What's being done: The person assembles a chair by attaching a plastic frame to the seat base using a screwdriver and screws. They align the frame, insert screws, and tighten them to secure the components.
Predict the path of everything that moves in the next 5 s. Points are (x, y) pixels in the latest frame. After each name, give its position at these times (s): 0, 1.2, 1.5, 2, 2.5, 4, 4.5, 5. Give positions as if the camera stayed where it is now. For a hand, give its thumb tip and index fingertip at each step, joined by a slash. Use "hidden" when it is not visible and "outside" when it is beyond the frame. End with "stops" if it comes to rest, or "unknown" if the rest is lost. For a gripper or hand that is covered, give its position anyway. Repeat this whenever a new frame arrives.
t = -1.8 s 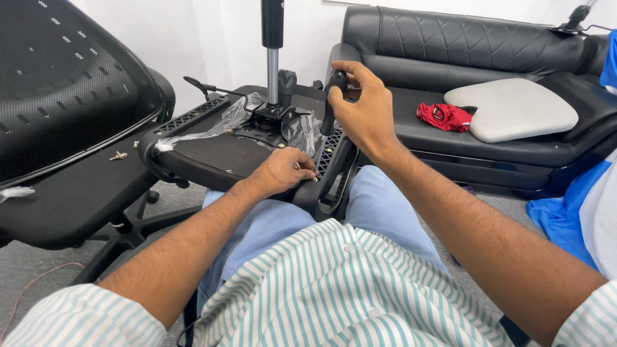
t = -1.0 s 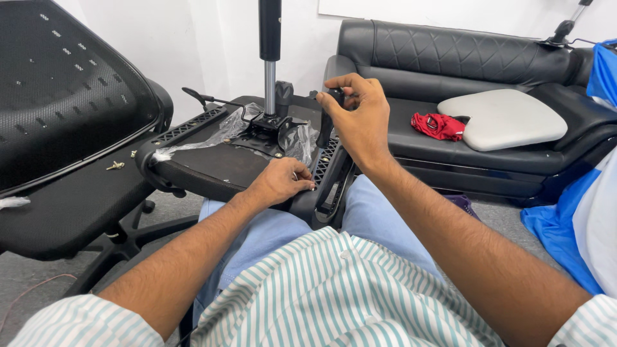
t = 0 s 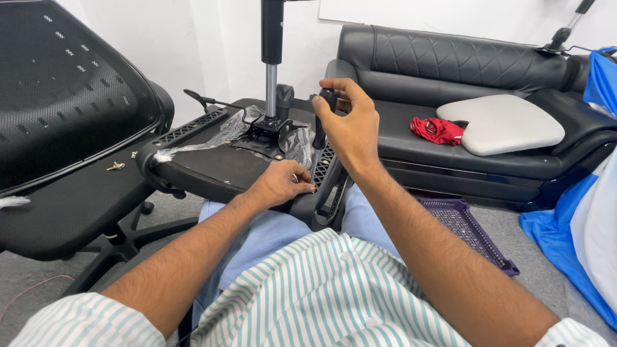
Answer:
right hand: (317, 102)/(323, 86) (316, 109)/(332, 87) (319, 111)/(328, 87) (321, 109)/(332, 89) (319, 107)/(332, 87) (333, 109)/(341, 83) (331, 109)/(340, 83) (320, 110)/(338, 86)

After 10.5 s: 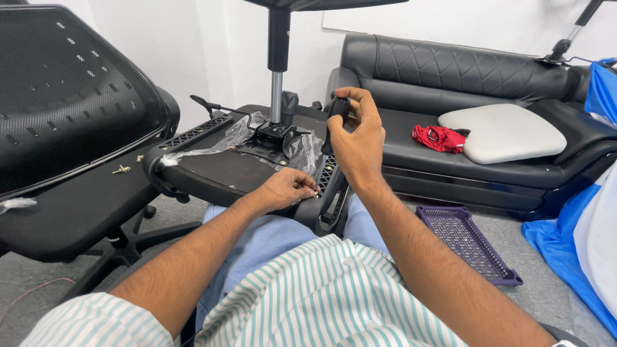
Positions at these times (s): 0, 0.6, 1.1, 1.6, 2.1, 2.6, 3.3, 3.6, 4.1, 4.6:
right hand: (336, 116)/(339, 93) (335, 115)/(337, 93) (326, 116)/(334, 91) (322, 121)/(340, 93) (323, 119)/(337, 94) (323, 120)/(336, 95) (333, 119)/(336, 89) (329, 119)/(339, 86) (332, 119)/(337, 87) (327, 121)/(337, 89)

